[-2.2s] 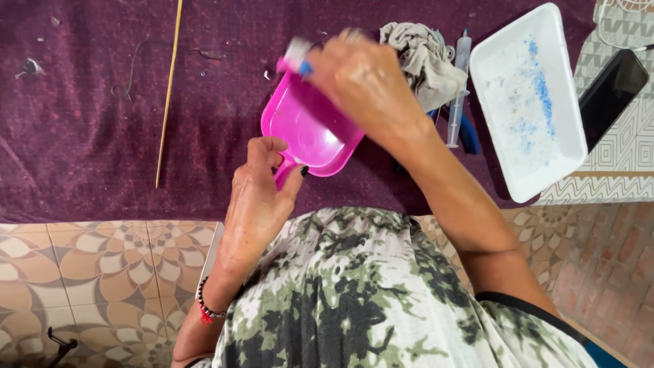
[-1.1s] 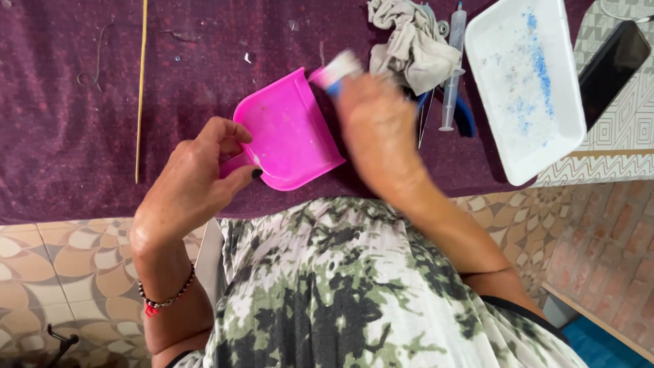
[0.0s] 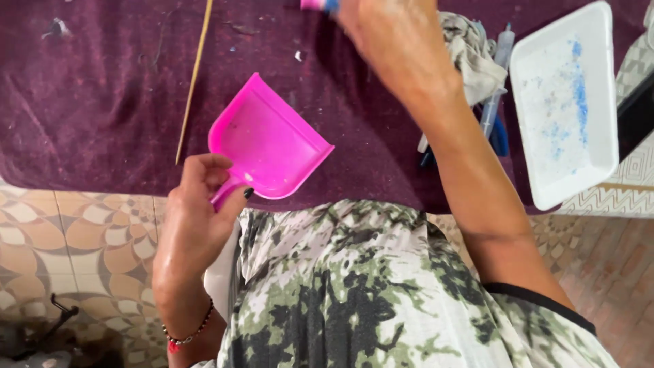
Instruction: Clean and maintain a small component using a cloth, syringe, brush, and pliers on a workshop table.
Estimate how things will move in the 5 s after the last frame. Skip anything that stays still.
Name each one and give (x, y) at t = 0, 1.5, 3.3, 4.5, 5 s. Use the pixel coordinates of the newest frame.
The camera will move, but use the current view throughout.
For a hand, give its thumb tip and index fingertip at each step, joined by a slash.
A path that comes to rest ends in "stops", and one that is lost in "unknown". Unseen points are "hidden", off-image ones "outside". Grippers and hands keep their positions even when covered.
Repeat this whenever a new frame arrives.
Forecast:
pink plastic dustpan: (268, 139) (280, 151) (359, 148) (359, 148) (304, 106)
small pink and blue brush: (325, 4) (339, 25) outside outside outside
wooden skewer: (195, 72) (195, 72) (439, 39) hidden outside
left hand: (243, 188)/(231, 164) (261, 192)/(255, 178) outside (377, 106)/(371, 57) (279, 155)/(247, 114)
right hand: (362, 8)/(351, 34) (327, 18)/(341, 22) outside outside outside

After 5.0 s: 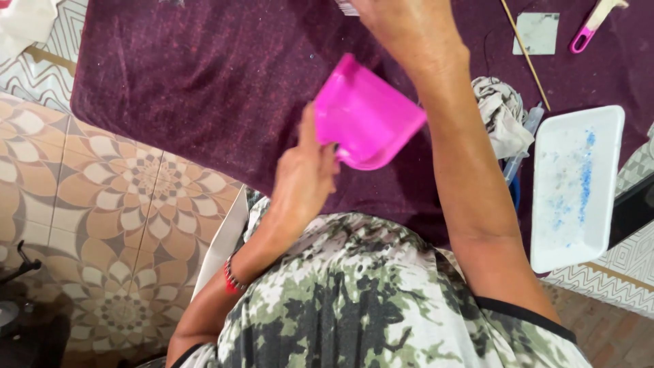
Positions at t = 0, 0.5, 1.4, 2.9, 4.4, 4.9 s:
pink plastic dustpan: (365, 116) (304, 110) (293, 129) (314, 146) (254, 132) (273, 164)
small pink and blue brush: (348, 7) (322, 51) hidden (316, 136) hidden (258, 93)
left hand: (328, 152)/(310, 110) (273, 139)/(247, 99) (263, 157)/(241, 116) (289, 171)/(271, 127) (239, 175)/(198, 149) (247, 196)/(216, 159)
right hand: (357, 8)/(368, 11) (322, 36)/(306, 28) unknown

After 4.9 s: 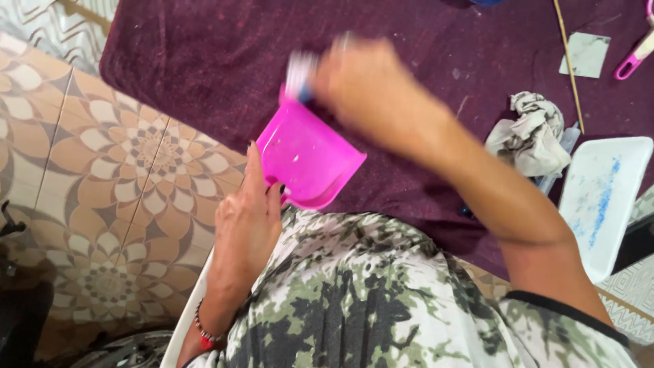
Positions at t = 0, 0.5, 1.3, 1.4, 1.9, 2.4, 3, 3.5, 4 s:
pink plastic dustpan: (307, 155) (341, 164) (365, 165) (370, 167) (355, 167) (370, 111) (355, 106) (337, 91) (318, 78)
small pink and blue brush: (301, 80) (364, 125) (422, 136) (496, 130) (462, 118) (431, 79) (416, 30) (412, 25) (343, 52)
left hand: (276, 185)/(247, 143) (306, 184)/(297, 131) (328, 167)/(344, 121) (333, 164)/(356, 124) (316, 162)/(344, 123) (325, 119)/(344, 68) (313, 116)/(314, 62) (296, 110)/(288, 54) (291, 104)/(273, 51)
right hand: (329, 80)/(335, 87) (408, 122)/(404, 125) (474, 165)/(472, 162) (515, 145)/(512, 159) (485, 155)/(482, 155) (456, 116)/(447, 120) (468, 57)/(449, 67) (437, 58)/(430, 45) (390, 52)/(380, 48)

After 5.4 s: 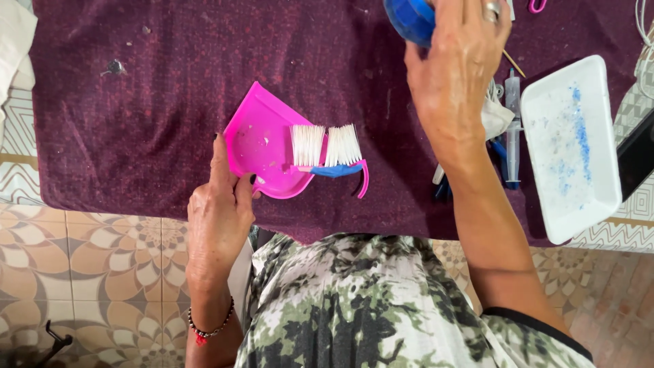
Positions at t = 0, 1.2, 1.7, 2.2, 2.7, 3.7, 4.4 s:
pink plastic dustpan: (268, 143) (299, 133) (300, 134) (276, 136) (280, 137) (304, 181) (294, 193)
small pink and blue brush: (329, 153) hidden (299, 34) (265, 87) (258, 40) (384, 87) (376, 114)
blue mosaic glass bowl: (413, 15) (444, 28) stops
left hand: (244, 179)/(215, 137) (274, 168)/(241, 131) (278, 169)/(243, 134) (259, 176)/(217, 146) (262, 178)/(224, 149) (263, 202)/(255, 155) (257, 213)/(251, 163)
right hand: (407, 42)/outside (389, 13)/(381, 38) (315, 88)/(296, 93) (291, 67)/(266, 72) (292, 100)/(263, 104) (404, 122)/(397, 114) (411, 136)/(394, 142)

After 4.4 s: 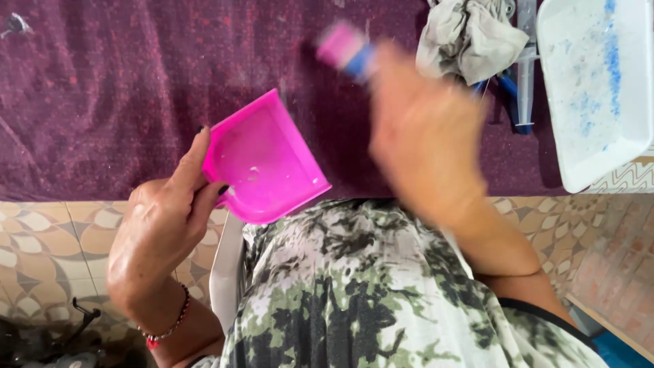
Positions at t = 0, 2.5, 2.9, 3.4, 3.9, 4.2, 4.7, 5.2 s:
pink plastic dustpan: (264, 160) (544, 37) (537, 32) (561, 35) (596, 38) (628, 41) (348, 79) (360, 95)
small pink and blue brush: (349, 53) outside (631, 73) outside outside (652, 67) (457, 47) (369, 82)
left hand: (223, 187)/(206, 130) outside/(496, 1) outside/(459, 2) unknown
right hand: (391, 75)/(372, 86) outside outside outside outside outside (502, 59)/(524, 4) (393, 74)/(387, 58)

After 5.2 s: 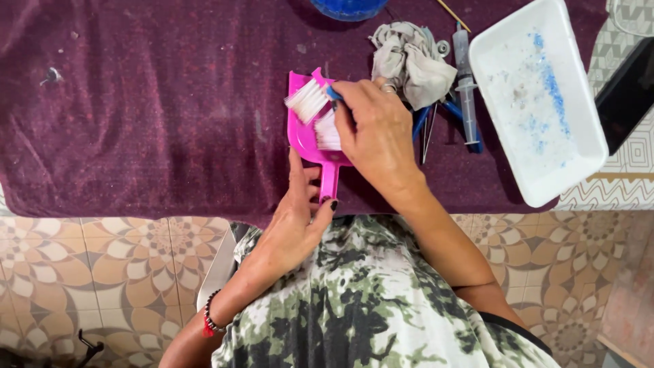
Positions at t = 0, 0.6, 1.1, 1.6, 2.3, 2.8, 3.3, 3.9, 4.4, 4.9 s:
pink plastic dustpan: (322, 123) (335, 122) stops
blue mosaic glass bowl: (349, 6) (375, 5) outside outside outside stops
crumpled grey cloth: (413, 63) (407, 53) (364, 23) outside (385, 15) stops
bunch of blue-handled pliers, syringe and tweezers: (445, 107) (445, 107) (445, 107) (445, 107) (445, 107) (452, 90) (454, 83) (494, 69) outside outside
left hand: (328, 204)/(285, 148) (324, 1)/outside (165, 39)/outside (164, 32)/outside (251, 45)/outside (417, 120)/(420, 100) (433, 118)/(439, 90) (422, 117)/(457, 57) outside (275, 22)/outside
right hand: (338, 103)/(332, 90) (409, 68)/(409, 38) outside outside (424, 38)/outside (446, 125)/(480, 86) (465, 107)/(476, 76) (516, 104)/(531, 45) outside outside

